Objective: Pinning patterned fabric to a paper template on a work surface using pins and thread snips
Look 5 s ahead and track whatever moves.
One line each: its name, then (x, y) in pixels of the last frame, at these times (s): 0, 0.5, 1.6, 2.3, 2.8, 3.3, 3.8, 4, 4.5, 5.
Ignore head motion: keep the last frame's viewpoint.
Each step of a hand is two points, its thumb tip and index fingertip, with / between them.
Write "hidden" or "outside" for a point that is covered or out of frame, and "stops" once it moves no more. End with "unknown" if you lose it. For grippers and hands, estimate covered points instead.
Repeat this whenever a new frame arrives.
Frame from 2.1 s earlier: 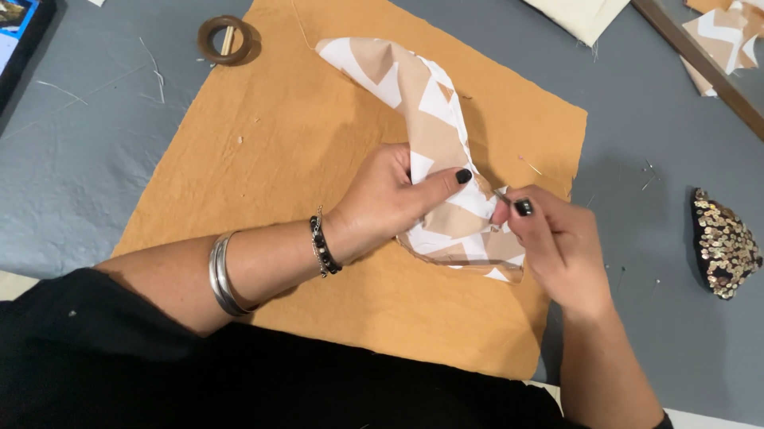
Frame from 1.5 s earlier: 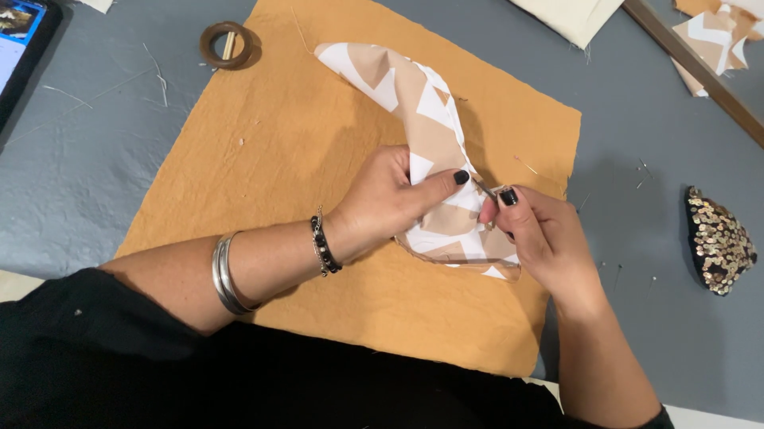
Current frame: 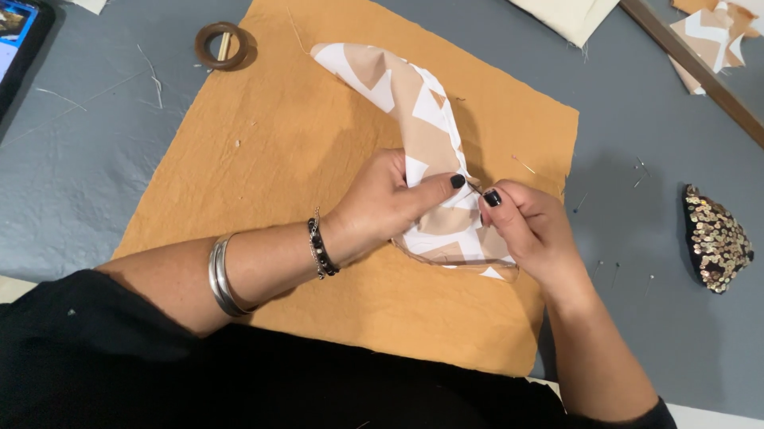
dark-handled thread snips: (483, 195) (471, 206) (512, 191) (490, 193) (484, 192) (485, 192) (481, 190) (477, 186) (512, 196) (503, 177)
right hand: (490, 189)/(484, 224) (473, 200)/(470, 224) (486, 185)/(485, 177) (504, 190)/(479, 207) (498, 189)/(476, 219) (494, 186)/(478, 225) (486, 185)/(483, 230) (483, 186)/(474, 224) (473, 184)/(481, 167) (485, 170)/(480, 166)

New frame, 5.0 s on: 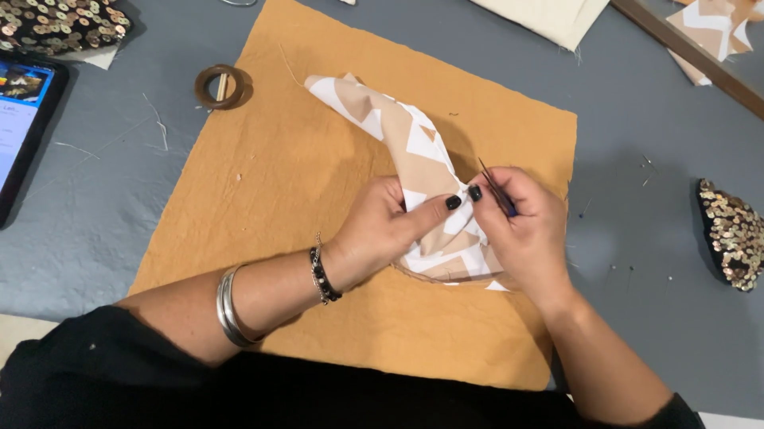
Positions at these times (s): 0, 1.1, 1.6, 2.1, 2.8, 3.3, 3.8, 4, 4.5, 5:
dark-handled thread snips: (498, 191) (479, 210) (482, 207) (479, 207) (479, 206) (477, 205) stops
left hand: (459, 200)/(456, 205) (452, 191)/(451, 190) (451, 191)/(450, 190) (449, 192)/(450, 190) (450, 191)/(451, 189) (449, 188)/(449, 189) (452, 192)/(450, 197) stops
right hand: (479, 184)/(473, 181) (492, 211)/(470, 235) (492, 205)/(474, 235) (491, 204)/(472, 236) (489, 204)/(472, 236) (486, 202)/(475, 239) (479, 197)/(481, 237) (485, 194)/(482, 235) (483, 197)/(478, 236) (478, 197)/(473, 237)

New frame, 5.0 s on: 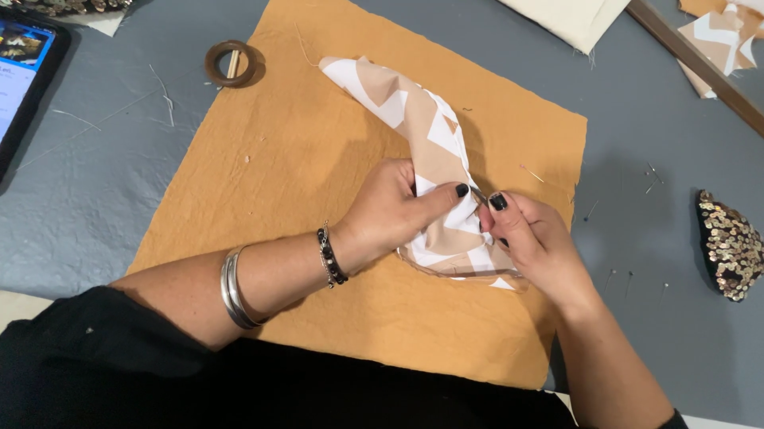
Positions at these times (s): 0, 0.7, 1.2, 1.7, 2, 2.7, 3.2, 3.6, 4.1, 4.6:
beige and white zigzag fabric piece: (438, 164) (440, 166) (445, 174) (442, 173) (454, 212) (435, 199) (440, 204) (436, 186) stops
dark-handled thread snips: (486, 201) (535, 199) (529, 186) (518, 210) (562, 193) (524, 208) (525, 213) (514, 206) (513, 201) (513, 199)
left hand: (467, 188)/(465, 195) (468, 190)/(463, 196) (481, 197)/(472, 196) (480, 177)/(483, 170) (485, 250)/(490, 230) (427, 201)/(426, 193) (493, 229)/(490, 194) (466, 188)/(468, 182) (470, 202)/(465, 181) (462, 196)/(460, 175)
right hand: (492, 195)/(484, 234) (510, 192)/(501, 181) (493, 184)/(492, 181) (483, 209)/(487, 201) (520, 195)/(520, 191) (495, 207)/(494, 200) (496, 208)/(495, 203) (489, 209)/(487, 208) (486, 203)/(485, 203) (487, 200)/(486, 201)

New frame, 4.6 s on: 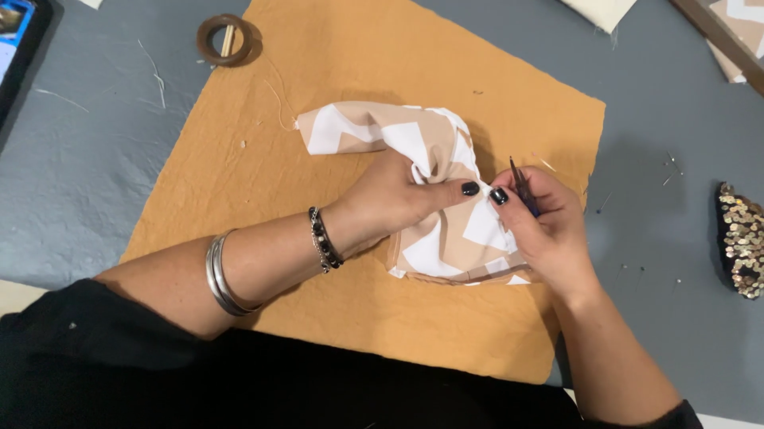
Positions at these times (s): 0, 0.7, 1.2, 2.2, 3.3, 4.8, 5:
dark-handled thread snips: (524, 189) (508, 207) (503, 205) (505, 205) (494, 203) (521, 196) (525, 191)
right hand: (496, 191)/(495, 192) (517, 193)/(501, 236) (516, 195)/(501, 236) (515, 192)/(512, 244) (503, 200)/(495, 236) (493, 191)/(492, 181) (498, 185)/(497, 178)

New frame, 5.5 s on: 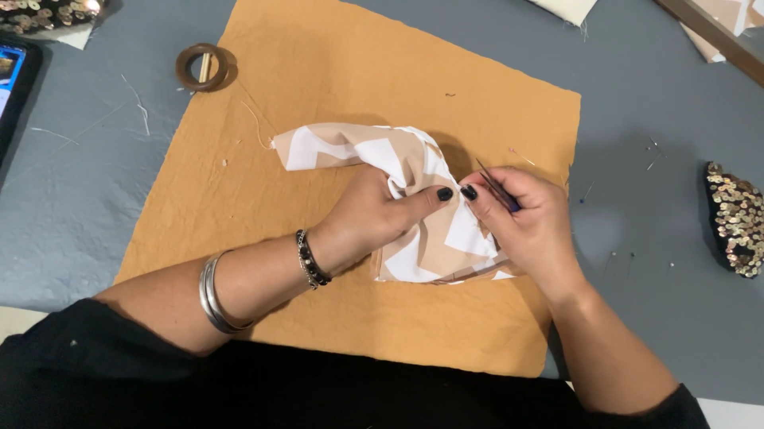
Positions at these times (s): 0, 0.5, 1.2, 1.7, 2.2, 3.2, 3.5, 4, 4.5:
dark-handled thread snips: (499, 188) (509, 188) (477, 200) (476, 201) (470, 199) (503, 198) (500, 192) (500, 183) (480, 203)
right hand: (468, 189)/(470, 182) (478, 184)/(480, 180) (485, 193)/(485, 237) (483, 191)/(491, 244) (475, 196)/(485, 237) (471, 191)/(470, 179) (476, 183)/(472, 177) (473, 175)/(472, 174) (493, 191)/(477, 220)

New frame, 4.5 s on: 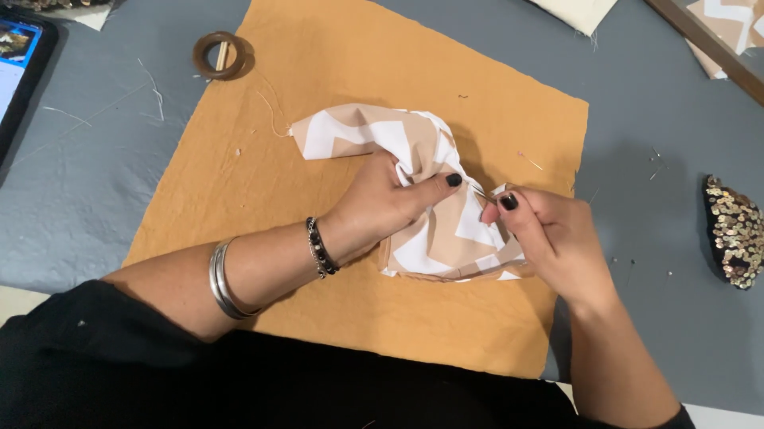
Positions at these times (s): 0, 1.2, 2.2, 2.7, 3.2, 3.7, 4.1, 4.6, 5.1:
dark-handled thread snips: (493, 201) (487, 198) (524, 204) (520, 183) (515, 185) (488, 203) (489, 198) (489, 198) (479, 195)
right hand: (507, 190)/(488, 218) (496, 184)/(485, 225) (488, 196)/(493, 188) (490, 175)/(490, 174) (491, 177)/(488, 172) (503, 196)/(487, 229) (503, 188)/(493, 230) (501, 186)/(497, 238) (489, 188)/(485, 221)

